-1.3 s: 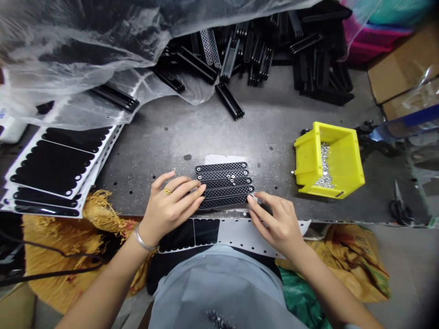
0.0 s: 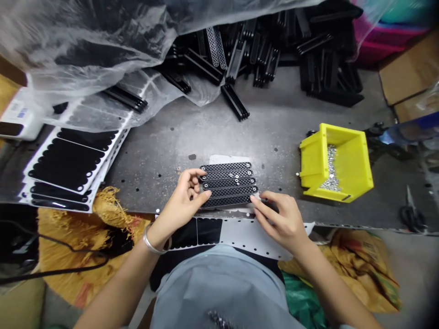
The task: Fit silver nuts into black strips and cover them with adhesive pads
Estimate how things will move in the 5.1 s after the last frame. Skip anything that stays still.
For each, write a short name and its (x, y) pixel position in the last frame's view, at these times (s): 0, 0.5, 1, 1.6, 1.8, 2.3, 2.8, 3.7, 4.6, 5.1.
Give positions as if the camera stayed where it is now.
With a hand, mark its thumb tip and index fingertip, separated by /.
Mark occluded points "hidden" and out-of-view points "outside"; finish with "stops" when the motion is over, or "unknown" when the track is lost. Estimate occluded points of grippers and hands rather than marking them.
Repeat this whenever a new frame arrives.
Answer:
left hand: (209, 192)/(204, 176) (237, 186)/(237, 186) (194, 216)/(207, 212) (196, 213)/(207, 214) (198, 213)/(207, 209) (202, 210)/(207, 208) (203, 209)/(206, 209) (220, 213)/(219, 195) (191, 226)/(195, 222) (219, 230)/(223, 231)
right hand: (258, 209)/(252, 198) (258, 210)/(250, 197) (258, 206)/(249, 195) (251, 210)/(246, 196) (255, 210)/(248, 198) (249, 215)/(249, 195) (259, 213)/(250, 200) (282, 198)/(274, 185) (258, 221)/(261, 222) (258, 230)/(250, 227)

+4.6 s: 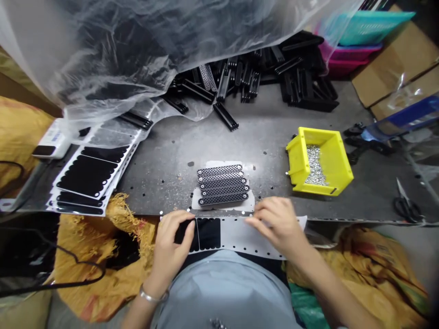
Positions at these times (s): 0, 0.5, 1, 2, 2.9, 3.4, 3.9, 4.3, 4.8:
white pad backing sheet: (230, 234) (238, 232) (245, 230) (257, 227) (252, 225) (245, 229) (240, 231) (242, 228) (251, 227)
left hand: (191, 223)/(194, 219) (217, 226)/(220, 228) (220, 218)/(225, 216) (195, 201)/(200, 204) (198, 200)/(196, 204) (220, 224)/(222, 211) (213, 216)/(218, 224) (200, 204)/(201, 202) (203, 202)/(204, 208)
right hand: (251, 215)/(254, 216) (252, 224)/(244, 220) (265, 241)/(267, 238) (210, 206)/(202, 204) (241, 193)/(238, 194) (253, 219)/(249, 220) (231, 240)/(228, 237) (234, 199)/(219, 184) (219, 209)/(200, 197)

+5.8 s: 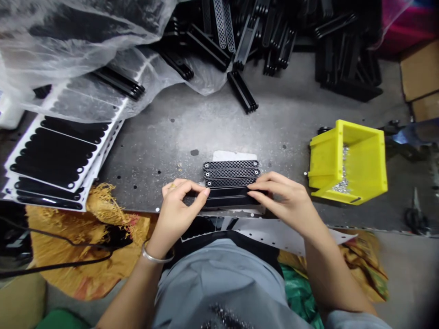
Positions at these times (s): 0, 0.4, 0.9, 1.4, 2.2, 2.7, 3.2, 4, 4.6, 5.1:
white pad backing sheet: (252, 229) (251, 227) (260, 229) (247, 222) (247, 226) (247, 228) (252, 233) (247, 226) (248, 224) (257, 222)
black adhesive pad: hidden hidden (224, 254) (232, 186) (229, 186) (229, 182) stops
black adhesive pad: hidden hidden hidden hidden hidden hidden (213, 241) (228, 176) stops
left hand: (205, 191)/(204, 196) (202, 193)/(199, 194) (210, 220)/(211, 231) (206, 195)/(199, 192) (203, 182)/(205, 185) (204, 182)/(202, 188) (208, 190)/(197, 185) (201, 176)/(204, 175) (202, 174)/(202, 177) (201, 177)/(193, 174)
right hand: (250, 194)/(244, 189) (260, 193)/(255, 187) (231, 258)/(229, 249) (247, 187)/(233, 172) (218, 189)/(215, 188) (257, 182)/(252, 180) (217, 231)/(211, 221) (209, 181)/(207, 182) (249, 171)/(244, 171) (226, 204)/(223, 190)

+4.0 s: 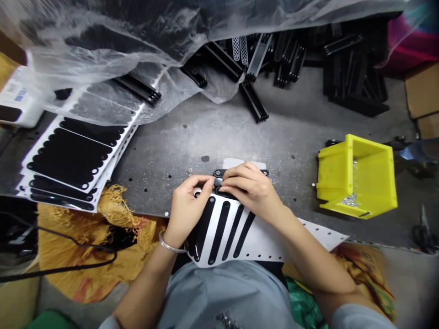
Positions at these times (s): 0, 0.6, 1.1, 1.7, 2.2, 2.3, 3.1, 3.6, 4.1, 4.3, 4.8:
stack of black lattice strips: (241, 186) (241, 186) (241, 186) (241, 186) (241, 186) (241, 186) (241, 186) (244, 192) (298, 203) (239, 189) (240, 187)
white pad backing sheet: (254, 235) (255, 233) (265, 231) (247, 244) stops
black adhesive pad: hidden hidden hidden (288, 247) (238, 174) (238, 175) (243, 172) (245, 172) hidden hidden hidden
left hand: (213, 181)/(215, 181) (213, 180)/(213, 182) (215, 184)/(207, 180) (189, 197)/(186, 190) (211, 169)/(217, 169) (212, 170)/(217, 171) (216, 169)/(214, 173) (239, 190)/(233, 160) (281, 242)/(270, 172) (243, 231)/(213, 168) (246, 212)/(241, 164)
right hand: (222, 187)/(220, 188) (261, 180)/(256, 180) (241, 212)/(237, 198) (281, 262)/(279, 241) (224, 178)/(220, 180) (224, 177)/(220, 179) (267, 175)/(259, 173) (295, 177)/(286, 166) (262, 244)/(303, 168) (231, 215)/(232, 163) (251, 190)/(255, 163)

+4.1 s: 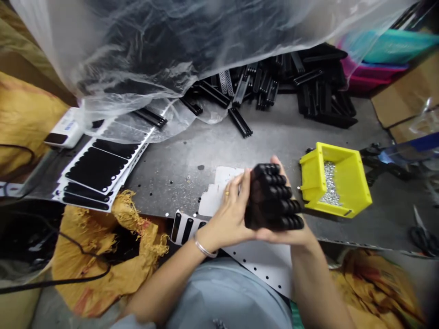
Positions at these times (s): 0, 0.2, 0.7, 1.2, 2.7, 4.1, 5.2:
stack of black lattice strips: (273, 197) (228, 191) (230, 190) (234, 189) stops
white pad backing sheet: (240, 249) (240, 249) (240, 249) (240, 243) (251, 235) (270, 239) (245, 232)
black adhesive pad: hidden hidden hidden hidden hidden (227, 251) (233, 201)
black adhesive pad: hidden hidden hidden hidden hidden (215, 256) (203, 231)
black adhesive pad: hidden hidden hidden hidden hidden (201, 265) (192, 242)
left hand: (265, 236)/(245, 171) (232, 228)/(203, 172) (237, 213)/(226, 168) (214, 231)/(213, 225) (209, 206)/(212, 210) (214, 224)/(218, 232) (208, 197)/(210, 200)
right hand: (242, 230)/(266, 165) (222, 214)/(219, 168) (239, 192)/(239, 168) (257, 233)/(248, 226) (225, 212)/(219, 211) (227, 249)/(222, 239) (223, 203)/(217, 202)

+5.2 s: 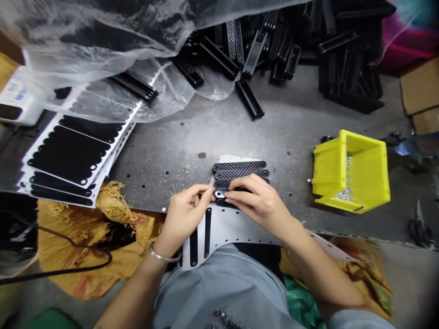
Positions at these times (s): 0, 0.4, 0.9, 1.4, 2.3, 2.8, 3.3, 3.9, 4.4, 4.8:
white pad backing sheet: (250, 228) (251, 228) (255, 229) (266, 241) (246, 231) (249, 231) (266, 236) (243, 227) (241, 220) (242, 220)
black adhesive pad: (207, 232) (209, 233) (211, 234) (231, 249) (237, 185) (238, 183) (245, 182) stops
black adhesive pad: (194, 242) (194, 242) (196, 242) (209, 241) (200, 226) (203, 220) (220, 235) (240, 181) (238, 176) (238, 177)
left hand: (212, 191)/(214, 193) (215, 192)/(211, 198) (217, 193)/(212, 196) (220, 217)/(212, 224) (213, 184)/(215, 184) (216, 182)/(213, 186) (221, 188)/(216, 182) (211, 178)/(213, 176) (214, 173)/(215, 177) (214, 171)/(214, 178)
right hand: (230, 200)/(223, 198) (249, 199)/(241, 191) (264, 197)/(256, 189) (242, 229)/(235, 220) (226, 189)/(222, 189) (262, 184)/(256, 181) (233, 216)/(228, 198) (230, 180)/(222, 176) (226, 178)/(221, 180) (226, 179)/(221, 181)

